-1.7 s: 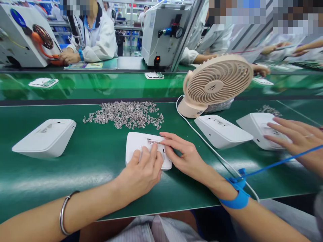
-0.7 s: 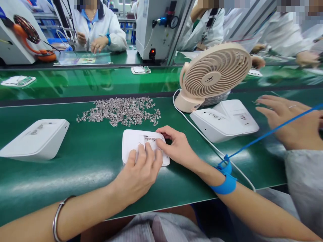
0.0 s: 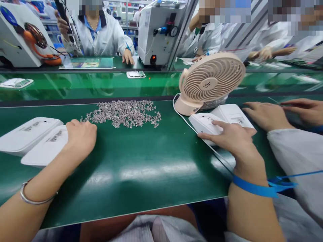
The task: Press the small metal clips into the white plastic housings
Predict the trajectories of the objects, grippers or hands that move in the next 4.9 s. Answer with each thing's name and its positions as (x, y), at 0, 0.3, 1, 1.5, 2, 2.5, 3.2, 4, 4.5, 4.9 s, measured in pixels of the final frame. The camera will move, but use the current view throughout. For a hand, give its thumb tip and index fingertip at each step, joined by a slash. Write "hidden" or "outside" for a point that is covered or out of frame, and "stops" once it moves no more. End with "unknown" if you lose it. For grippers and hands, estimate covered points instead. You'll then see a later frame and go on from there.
white plastic housing: (208, 127) (206, 127) (162, 150) (159, 148) (157, 148) (150, 151) (136, 152) (137, 151) (137, 151) (137, 148)
left hand: (87, 128)/(87, 134) (120, 134)/(125, 117) (153, 176)/(151, 157) (147, 168)/(148, 156) (151, 172)/(146, 159) (154, 184)/(156, 161) (159, 175)/(142, 146) (161, 175)/(144, 146) (159, 175)/(147, 146) (157, 172)/(147, 145)
right hand: (197, 131)/(210, 124) (200, 128)/(208, 121) (160, 123)/(160, 122) (167, 120)/(169, 120) (172, 126)/(170, 126) (167, 130)/(166, 127) (152, 143)/(149, 149) (153, 144)/(150, 149) (159, 143)/(153, 144) (152, 144)/(150, 143)

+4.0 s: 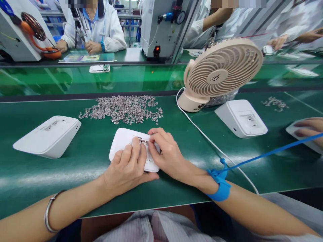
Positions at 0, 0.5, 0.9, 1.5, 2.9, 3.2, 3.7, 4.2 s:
white plastic housing: (134, 149) (135, 150) (133, 147) (133, 148) (134, 149) (135, 149) (78, 141) (57, 140)
white plastic housing: (242, 119) (242, 119) (242, 119) (242, 119) (242, 119) (242, 119) (225, 116) (225, 121)
left hand: (160, 174)/(143, 144) (157, 174)/(146, 144) (155, 171)/(146, 142) (158, 172)/(144, 141) (160, 171)/(144, 144) (160, 171)/(142, 145) (106, 138)/(93, 131) (82, 136)/(77, 136)
right hand: (153, 142)/(149, 147) (158, 141)/(153, 142) (151, 142)/(149, 141) (151, 140)/(147, 147) (155, 147)/(148, 145) (151, 142)/(149, 139) (210, 111)/(222, 110) (215, 120)/(231, 121)

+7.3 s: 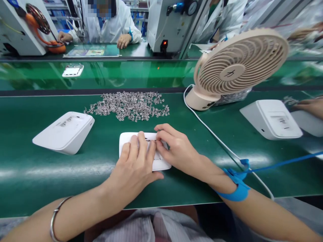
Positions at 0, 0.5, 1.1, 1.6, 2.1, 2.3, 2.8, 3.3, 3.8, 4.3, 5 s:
white plastic housing: (144, 151) (145, 151) (144, 152) (80, 133) (21, 131) stops
white plastic housing: (272, 120) (272, 120) (272, 120) (272, 120) (259, 118) (262, 114) (144, 153) (156, 152) (157, 151) (158, 152) (148, 150)
left hand: (159, 172)/(153, 141) (160, 170)/(153, 142) (159, 168)/(151, 145) (92, 133)/(85, 123) unknown
right hand: (159, 139)/(155, 144) (165, 147)/(153, 144) (159, 140)/(156, 138) (222, 105)/(228, 100) (240, 119)/(262, 121) (239, 122)/(255, 129) (165, 122)/(167, 127) (166, 106)/(164, 108) (168, 105)/(164, 108) (175, 106)/(170, 105) (166, 121)/(161, 125)

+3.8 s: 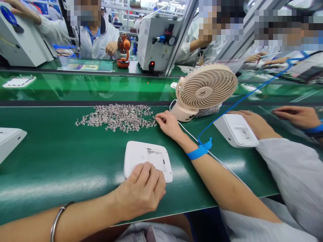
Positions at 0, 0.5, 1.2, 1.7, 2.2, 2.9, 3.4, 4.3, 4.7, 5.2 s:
white plastic housing: (148, 161) (148, 162) (139, 160) (132, 153) (132, 152) (137, 158) (140, 157) (139, 158) (118, 163) (69, 150)
left hand: (164, 187)/(160, 171) (163, 188)/(160, 171) (160, 182)/(153, 167) (152, 173)/(149, 164) unknown
right hand: (157, 117)/(154, 119) (163, 118)/(159, 117) (155, 133)/(150, 136) (150, 139)/(147, 141) (150, 139)/(146, 140) (152, 147)/(149, 151) (159, 146)/(153, 148) (156, 150)/(151, 147) (178, 132)/(177, 128) (215, 130)/(234, 134)

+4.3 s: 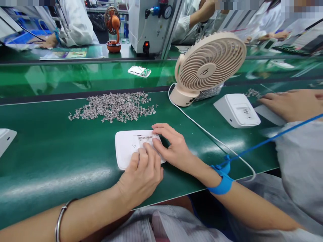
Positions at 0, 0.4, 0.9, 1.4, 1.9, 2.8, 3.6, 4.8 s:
white plastic housing: (139, 148) (118, 155) (64, 148) (20, 143) (23, 140) stops
white plastic housing: (237, 110) (237, 110) (234, 109) (227, 111) (156, 151) (152, 144) (145, 138) (142, 137)
left hand: (159, 165)/(154, 147) (138, 164)/(155, 145) (92, 136)/(92, 127) (74, 120)/(69, 119) (148, 162)/(143, 142) (143, 156)/(138, 138) (154, 158)/(149, 139) (165, 153)/(156, 138)
right hand: (156, 138)/(151, 136) (178, 117)/(177, 113) (215, 112)/(236, 114) (210, 114)/(220, 113) (164, 111)/(159, 107) (161, 117)/(158, 120) (158, 128)/(156, 134) (161, 130)/(152, 133)

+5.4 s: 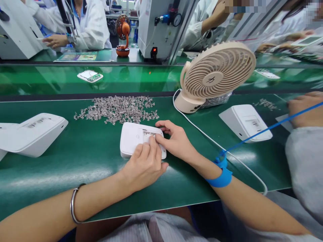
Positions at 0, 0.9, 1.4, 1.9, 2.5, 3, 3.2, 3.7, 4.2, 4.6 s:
white plastic housing: (142, 141) (63, 137) (60, 127) (53, 135) (43, 142) stops
white plastic housing: (246, 123) (246, 123) (242, 122) (218, 126) (152, 171) stops
left hand: (165, 160)/(157, 141) (95, 124)/(95, 122) (97, 122)/(95, 115) (95, 126)/(90, 120) (109, 123)/(109, 120) (121, 122)/(119, 113) (121, 123)/(119, 115) (126, 128)/(127, 121) (131, 132)/(134, 119) (135, 127)/(132, 112)

